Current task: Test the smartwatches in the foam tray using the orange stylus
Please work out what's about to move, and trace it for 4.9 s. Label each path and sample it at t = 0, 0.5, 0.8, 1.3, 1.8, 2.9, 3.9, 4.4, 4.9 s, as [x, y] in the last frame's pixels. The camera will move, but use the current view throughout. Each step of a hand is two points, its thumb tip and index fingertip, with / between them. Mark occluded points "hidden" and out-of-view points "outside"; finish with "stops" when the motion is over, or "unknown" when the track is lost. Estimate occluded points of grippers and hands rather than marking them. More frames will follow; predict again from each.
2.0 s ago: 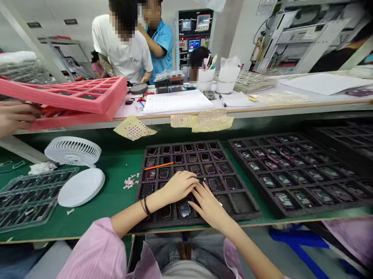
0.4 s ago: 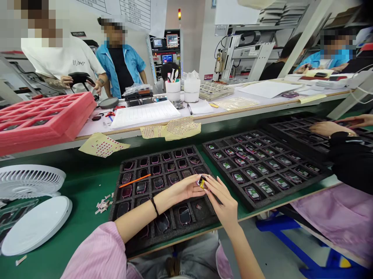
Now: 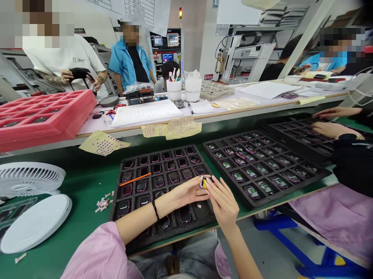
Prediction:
stack of purple smartwatches: [205, 183] [206, 187] [213, 188] [210, 186] [196, 190] [181, 215] [163, 220] [163, 208] [161, 209]
left hand: [202, 179]/[210, 178] [202, 180]/[210, 189] [210, 181]/[215, 188] [209, 189]/[212, 185] [197, 199]/[199, 191] [180, 221]/[184, 210] [162, 231]/[169, 212] [157, 224]/[173, 202] [101, 207]/[107, 204]
right hand: [211, 193]/[206, 185] [206, 193]/[206, 184] [214, 193]/[213, 184] [233, 198]/[230, 188] [232, 202]/[226, 191] [213, 202]/[208, 194] [195, 202]/[187, 198] [156, 220]/[155, 200] [162, 195]/[152, 197]

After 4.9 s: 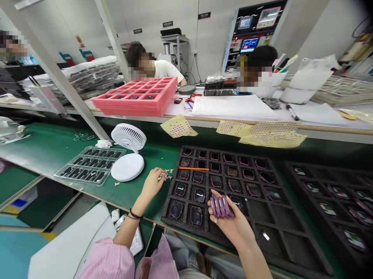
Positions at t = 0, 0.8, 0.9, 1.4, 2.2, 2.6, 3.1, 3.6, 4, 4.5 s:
left hand: [164, 175]/[168, 175] [169, 170]/[171, 170] [170, 171]/[170, 170] [170, 167]/[172, 168] [215, 199]/[221, 191] [203, 194]/[213, 191] [170, 180]/[174, 180] [175, 169]/[179, 166] [213, 188]/[214, 186] [211, 194]/[218, 194]
right hand: [226, 195]/[212, 191] [225, 191]/[213, 185] [226, 192]/[214, 186] [226, 192]/[216, 186] [224, 203]/[230, 188] [219, 201]/[228, 185] [219, 200]/[223, 186] unknown

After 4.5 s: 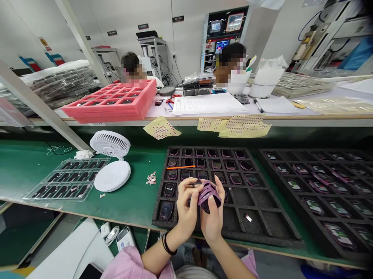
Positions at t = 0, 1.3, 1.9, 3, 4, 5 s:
stack of purple smartwatches: [209, 197] [213, 198] [211, 198] [212, 201] [230, 206] [240, 212]
left hand: [196, 190]/[203, 189] [155, 177]/[154, 177] [153, 175]/[154, 176] [205, 200]/[208, 196] [168, 204]/[171, 189] [192, 203]/[192, 187]
right hand: [210, 195]/[215, 179] [216, 191]/[216, 180] [216, 192]/[215, 180] [211, 198]/[218, 182] [230, 202]/[239, 188] [243, 207]/[248, 192]

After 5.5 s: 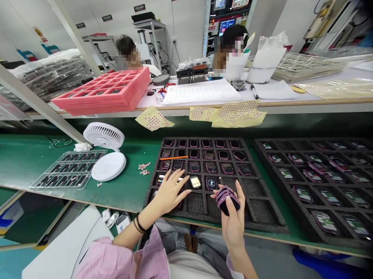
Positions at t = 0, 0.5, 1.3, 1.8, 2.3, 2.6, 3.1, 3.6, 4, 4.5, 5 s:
stack of purple smartwatches: [227, 200] [230, 200] [229, 201] [223, 197] [232, 193] [237, 196] [238, 197] [233, 195] [225, 193] [219, 194] [220, 194]
left hand: [188, 191]/[189, 177] [193, 198]/[195, 182] [206, 204]/[208, 191] [148, 164]/[147, 163] [150, 162]/[151, 163] [195, 177]/[196, 180] [201, 193]/[205, 194] [205, 191]/[211, 189] [204, 187]/[209, 190] [214, 187]/[214, 188] [215, 189]/[218, 188]
right hand: [229, 195]/[236, 181] [231, 195]/[239, 182] [231, 195]/[239, 183] [225, 192]/[233, 179] [237, 187]/[241, 177] [242, 190]/[246, 180] [242, 190]/[247, 180] [237, 189]/[242, 179] [229, 187]/[233, 176] [218, 189]/[226, 175] [219, 190]/[228, 176]

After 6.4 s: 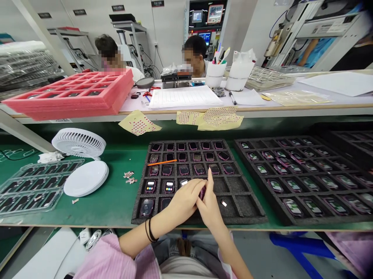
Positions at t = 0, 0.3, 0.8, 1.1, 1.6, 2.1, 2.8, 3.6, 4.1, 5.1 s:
stack of purple smartwatches: [202, 192] [196, 191] [197, 199] [214, 190] [215, 193] [221, 197] [221, 199] [219, 199] [217, 200] hidden
left hand: [198, 197]/[210, 184] [195, 197]/[201, 184] [199, 207]/[206, 190] [194, 196]/[190, 175] [187, 191]/[189, 184] [192, 202]/[195, 193] [192, 206]/[198, 197] [191, 205]/[197, 194] [199, 206]/[200, 186] [228, 194]/[229, 182]
right hand: [194, 191]/[209, 168] [194, 194]/[202, 170] [193, 208]/[190, 195] [207, 194]/[204, 181] [209, 196]/[206, 182] [214, 200]/[213, 185] [214, 201]/[213, 187] [214, 202]/[213, 187] [213, 203]/[209, 189] [231, 179]/[226, 171]

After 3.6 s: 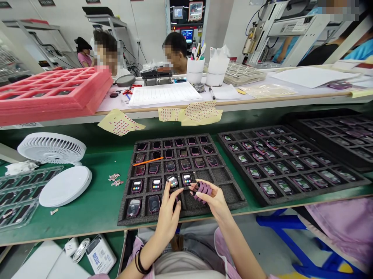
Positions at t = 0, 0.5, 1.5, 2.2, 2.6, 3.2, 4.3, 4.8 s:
purple smartwatch: [154, 204] [154, 204] hidden [155, 207] [133, 203] [134, 209] [147, 196] [150, 193]
purple smartwatch: [134, 208] [134, 208] [134, 208] [133, 205] [132, 204] [129, 211] [144, 197] [147, 195]
left hand: [177, 200]/[183, 189] [184, 201]/[184, 181] [212, 186]/[212, 174] [152, 213]/[159, 203] [132, 211]/[140, 198] [125, 215]/[140, 199] [115, 187]/[116, 188] [113, 185]/[115, 187]
right hand: [197, 194]/[196, 181] [196, 195]/[193, 183] [214, 171]/[210, 165] [168, 224]/[158, 214] [168, 226]/[156, 219] [141, 209]/[138, 194] [143, 187]/[140, 189] [148, 184]/[145, 186]

